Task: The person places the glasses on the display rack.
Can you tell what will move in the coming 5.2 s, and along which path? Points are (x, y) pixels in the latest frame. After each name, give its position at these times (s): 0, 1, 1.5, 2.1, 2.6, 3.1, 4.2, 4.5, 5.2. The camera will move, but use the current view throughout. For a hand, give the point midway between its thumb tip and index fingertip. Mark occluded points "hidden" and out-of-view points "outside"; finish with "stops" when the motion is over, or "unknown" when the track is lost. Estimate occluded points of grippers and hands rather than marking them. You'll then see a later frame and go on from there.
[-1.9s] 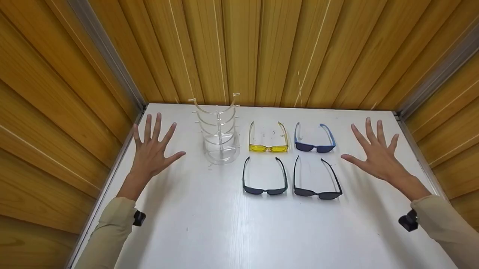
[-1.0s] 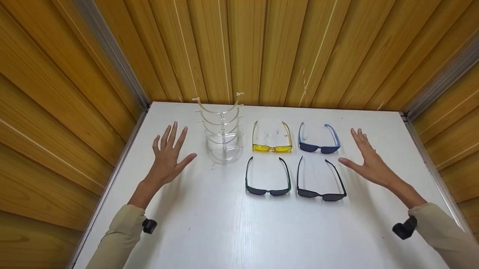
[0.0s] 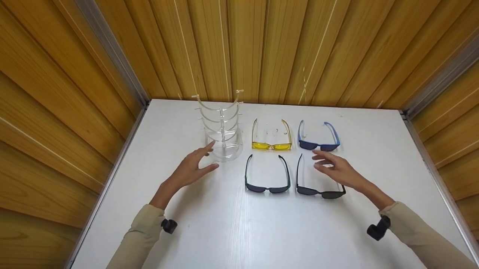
green-framed sunglasses: (267, 188) (267, 188) (267, 188) (262, 189) (260, 190) (259, 189) (251, 183) (249, 179) (239, 170)
left hand: (219, 155) (242, 166) (249, 171) (247, 170) (243, 170) (241, 170) (232, 168) (227, 167) (217, 161)
right hand: (317, 162) (293, 169) (287, 170) (282, 171) (284, 174) (286, 174) (279, 174) (274, 169) (264, 160)

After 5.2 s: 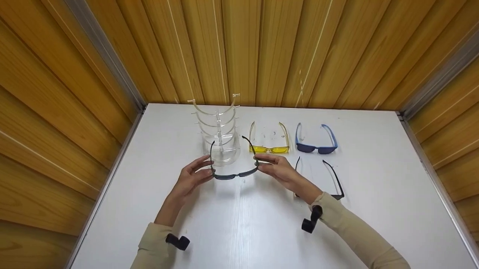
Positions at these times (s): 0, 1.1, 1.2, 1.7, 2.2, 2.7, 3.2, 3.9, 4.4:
green-framed sunglasses: (237, 175) (225, 162) (224, 160) (223, 154) (224, 150) stops
left hand: (215, 166) (206, 157) (205, 155) (205, 150) (206, 146) (204, 144) (205, 144) (198, 144) (196, 149)
right hand: (261, 164) (248, 151) (248, 150) (246, 144) (246, 141) (243, 141) (243, 141) (247, 140) (256, 140)

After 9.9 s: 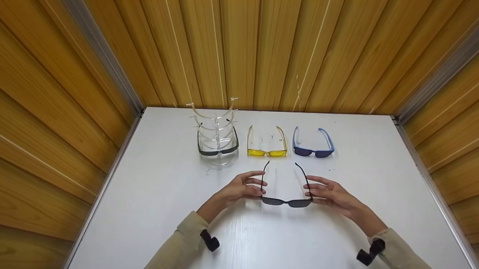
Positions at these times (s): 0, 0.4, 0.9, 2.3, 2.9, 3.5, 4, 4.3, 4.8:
black sunglasses: (286, 202) (279, 203) (270, 203) (248, 193) (240, 189) (235, 184) (230, 179) (229, 173) (224, 161)
left hand: (267, 185) (260, 186) (252, 187) (229, 179) (220, 176) (214, 173) (207, 169) (206, 165) (203, 156)
right hand: (312, 186) (306, 187) (298, 187) (276, 183) (268, 179) (263, 172) (256, 167) (255, 161) (250, 150)

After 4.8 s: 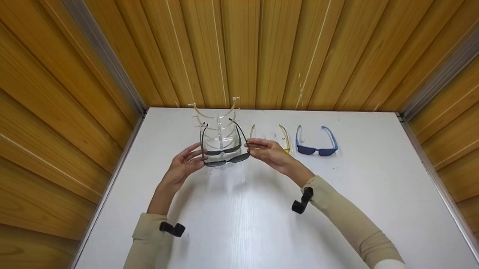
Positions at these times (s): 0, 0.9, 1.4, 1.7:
black sunglasses: (227, 161) (222, 149) (222, 144) (221, 143)
left hand: (206, 156) (203, 146) (203, 142) (202, 140)
right hand: (253, 149) (247, 136) stops

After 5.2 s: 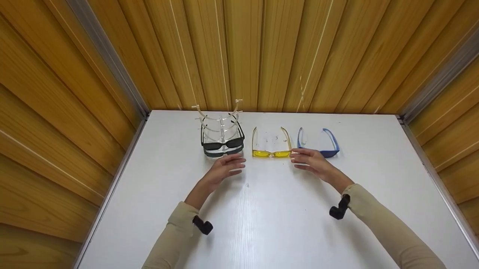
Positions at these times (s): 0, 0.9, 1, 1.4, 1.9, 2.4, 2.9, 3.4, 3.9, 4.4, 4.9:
yellow glasses: (272, 153) (272, 153) (272, 153) (272, 153) (272, 155) (275, 163) (273, 167) (274, 173) (274, 177) (274, 181) (275, 181)
left hand: (245, 162) (257, 158) (257, 157) (258, 156) (257, 156) (255, 162) (256, 165) (256, 165) (257, 168) stops
right hand: (297, 156) (297, 157) (297, 156) (296, 156) (296, 156) (300, 160) (300, 165) (300, 169) (300, 168) (299, 171) (299, 172)

